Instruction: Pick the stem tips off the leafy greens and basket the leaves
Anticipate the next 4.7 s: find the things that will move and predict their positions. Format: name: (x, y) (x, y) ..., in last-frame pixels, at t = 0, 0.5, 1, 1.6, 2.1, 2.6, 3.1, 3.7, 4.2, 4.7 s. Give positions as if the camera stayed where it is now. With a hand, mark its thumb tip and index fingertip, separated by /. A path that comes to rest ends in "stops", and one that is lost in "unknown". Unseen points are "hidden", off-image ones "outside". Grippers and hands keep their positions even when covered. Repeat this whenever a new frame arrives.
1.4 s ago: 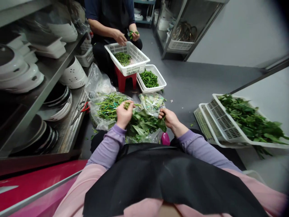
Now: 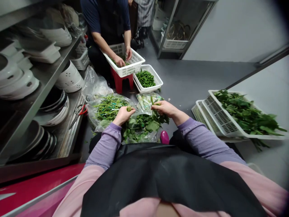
bunch of leafy greens with stems: (135, 122) (140, 128) (137, 129) (137, 126) (135, 128) (135, 120) (137, 126) (149, 133) (151, 133) (152, 127)
handful of trimmed leafy greens: (158, 116) (154, 124) (158, 126) (157, 112) (151, 125) (154, 116) (153, 128) (167, 142) (170, 143) (168, 139)
left hand: (137, 111)/(136, 111) (140, 111)/(138, 111) (135, 108)/(134, 109) (133, 106)/(131, 107) (134, 106)/(132, 108) (133, 106)/(131, 107) (136, 107)/(133, 109) (147, 116)/(144, 117) (148, 119)/(145, 119) (143, 120)/(142, 118)
right hand: (151, 107)/(152, 109) (143, 118)/(142, 117) (150, 124)/(148, 122) (157, 108)/(155, 107) (142, 116)/(143, 119) (155, 107)/(157, 109) (141, 120)/(142, 121) (157, 133)/(155, 136) (160, 134)/(160, 137) unknown

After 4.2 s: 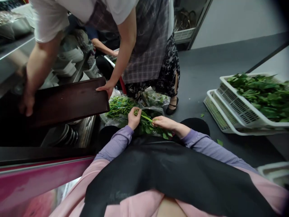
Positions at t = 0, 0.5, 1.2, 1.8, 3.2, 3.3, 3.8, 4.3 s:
bunch of leafy greens with stems: (145, 123) (146, 117) (139, 121) (141, 125) (136, 121) stops
handful of trimmed leafy greens: (163, 131) (161, 127) (158, 122) (149, 127) (146, 122) (147, 120) (146, 121) (150, 118)
left hand: (141, 110)/(139, 111) (137, 111)/(137, 110) (134, 104)/(136, 106) (142, 109)/(145, 109) (134, 106)/(137, 105) (132, 104)/(134, 104) (137, 109)/(138, 108) (132, 107)/(133, 109)

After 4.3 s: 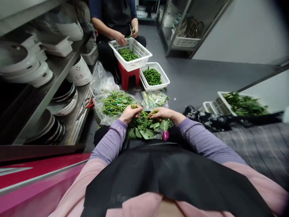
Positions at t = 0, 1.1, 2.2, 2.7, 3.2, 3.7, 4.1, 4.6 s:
bunch of leafy greens with stems: (142, 125) (142, 126) (144, 118) (139, 122) (141, 125) (143, 123) (142, 124) (140, 117)
handful of trimmed leafy greens: (160, 124) (158, 125) (157, 118) (167, 119) (153, 124) (159, 122) (164, 126) (157, 117)
left hand: (143, 109)/(142, 111) (145, 110)/(143, 112) (138, 104)/(137, 105) (133, 97)/(137, 100) (145, 106)/(147, 104) (146, 107)/(145, 108) (143, 104)/(143, 107) (135, 101)/(135, 102)
right hand: (152, 118)/(149, 118) (148, 117)/(149, 118) (155, 108)/(155, 109) (162, 106)/(162, 107) (143, 111)/(144, 112) (148, 112)/(151, 112) (150, 118)/(147, 121) (159, 108)/(159, 110)

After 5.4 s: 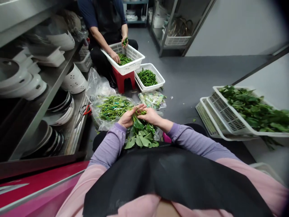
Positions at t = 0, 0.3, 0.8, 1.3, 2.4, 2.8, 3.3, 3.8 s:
bunch of leafy greens with stems: (139, 130) (138, 130) (139, 130) (139, 128) (134, 121) (140, 128) stops
handful of trimmed leafy greens: (150, 129) (152, 127) (156, 127) (157, 128) (157, 123) (150, 129) (152, 126) (155, 126)
left hand: (137, 107)/(144, 105) (138, 107)/(143, 106) (144, 111)/(142, 115) (141, 109)/(140, 112) (126, 101)/(129, 103) (138, 107)/(144, 107) (141, 110)/(141, 110) (146, 112)/(143, 112)
right hand: (138, 117)/(139, 116) (141, 115)/(141, 116) (143, 118)/(145, 120) (145, 116)/(145, 119) (151, 115)/(153, 113) (137, 117)/(136, 115) (143, 115)/(142, 114) (144, 116)/(143, 116)

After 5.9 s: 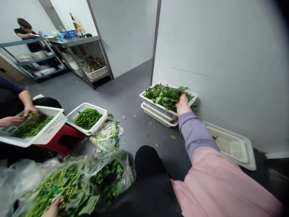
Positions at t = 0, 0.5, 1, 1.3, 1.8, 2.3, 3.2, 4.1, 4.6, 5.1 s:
bunch of leafy greens with stems: (73, 206) (95, 186) outside outside outside outside outside outside outside outside
handful of trimmed leafy greens: (145, 133) (171, 98) hidden hidden hidden hidden hidden hidden hidden hidden

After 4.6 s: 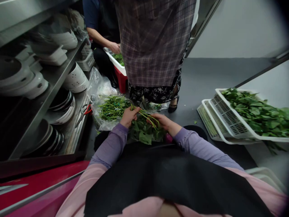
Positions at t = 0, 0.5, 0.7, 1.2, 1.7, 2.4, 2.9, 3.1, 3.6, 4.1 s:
bunch of leafy greens with stems: (144, 125) (143, 122) (144, 125) (141, 123) (143, 126) (142, 121) (127, 120) (141, 125) (143, 127) (145, 129)
few trimmed leafy sprigs: hidden hidden hidden hidden hidden hidden (168, 129) (162, 128) (155, 128) (158, 129)
left hand: (141, 107)/(140, 110) (141, 109)/(141, 111) (146, 113)/(146, 113) (137, 105)/(136, 109) (138, 107)/(138, 110) (139, 109)/(139, 112) (125, 103)/(126, 105) (138, 104)/(144, 107) (146, 109)/(150, 110) (147, 109)/(149, 110)
right hand: (149, 116)/(148, 121) (150, 118)/(151, 120) (150, 113)/(152, 116) (152, 123)/(153, 125) (146, 116)/(149, 119) (149, 111)/(150, 113) (161, 118)/(159, 116) (156, 116)/(154, 115) (146, 117)/(146, 117) (149, 116)/(148, 116)

